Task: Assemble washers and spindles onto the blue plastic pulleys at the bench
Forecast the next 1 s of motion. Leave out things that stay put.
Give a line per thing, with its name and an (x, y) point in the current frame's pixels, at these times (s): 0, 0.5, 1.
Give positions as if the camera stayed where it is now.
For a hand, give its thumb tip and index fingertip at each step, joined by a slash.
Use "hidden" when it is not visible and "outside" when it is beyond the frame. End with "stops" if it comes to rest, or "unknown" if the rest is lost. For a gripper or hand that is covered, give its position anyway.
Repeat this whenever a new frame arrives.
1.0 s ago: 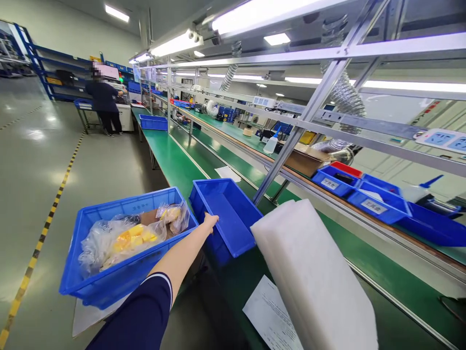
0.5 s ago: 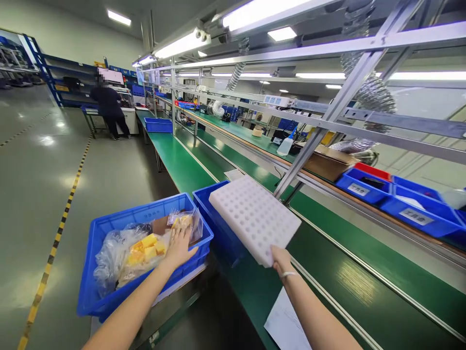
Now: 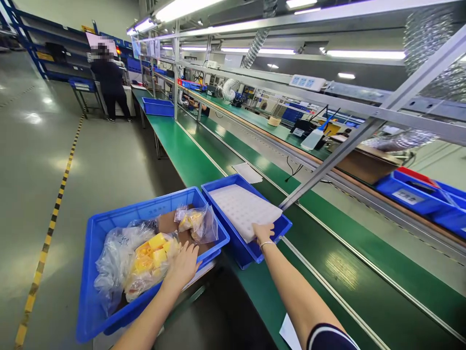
right hand: (253, 225)/(271, 224) (244, 229)/(253, 227) (240, 223)/(240, 215)

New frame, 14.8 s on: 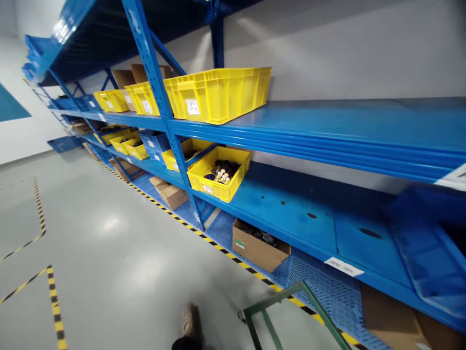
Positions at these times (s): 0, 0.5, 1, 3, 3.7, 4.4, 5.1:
green metal stool frame: hidden (245, 253) (224, 182) stops
yellow tray of blue pulleys: (220, 172) (220, 172) (220, 172) (226, 192) (230, 220) (239, 338) outside
bunch of metal spindles: (222, 176) (222, 176) (222, 176) (233, 197) (237, 223) (252, 338) outside

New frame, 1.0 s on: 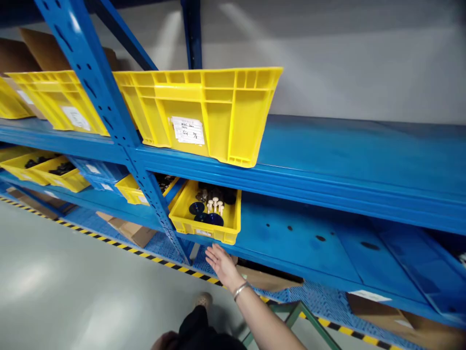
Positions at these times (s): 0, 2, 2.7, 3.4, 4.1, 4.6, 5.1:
yellow tray of blue pulleys: (208, 211) (230, 239) (249, 286) outside outside outside outside
bunch of metal spindles: (215, 206) (238, 239) (253, 279) outside outside outside outside
right hand: (214, 247)/(213, 244) (284, 280)/(279, 278) outside unknown

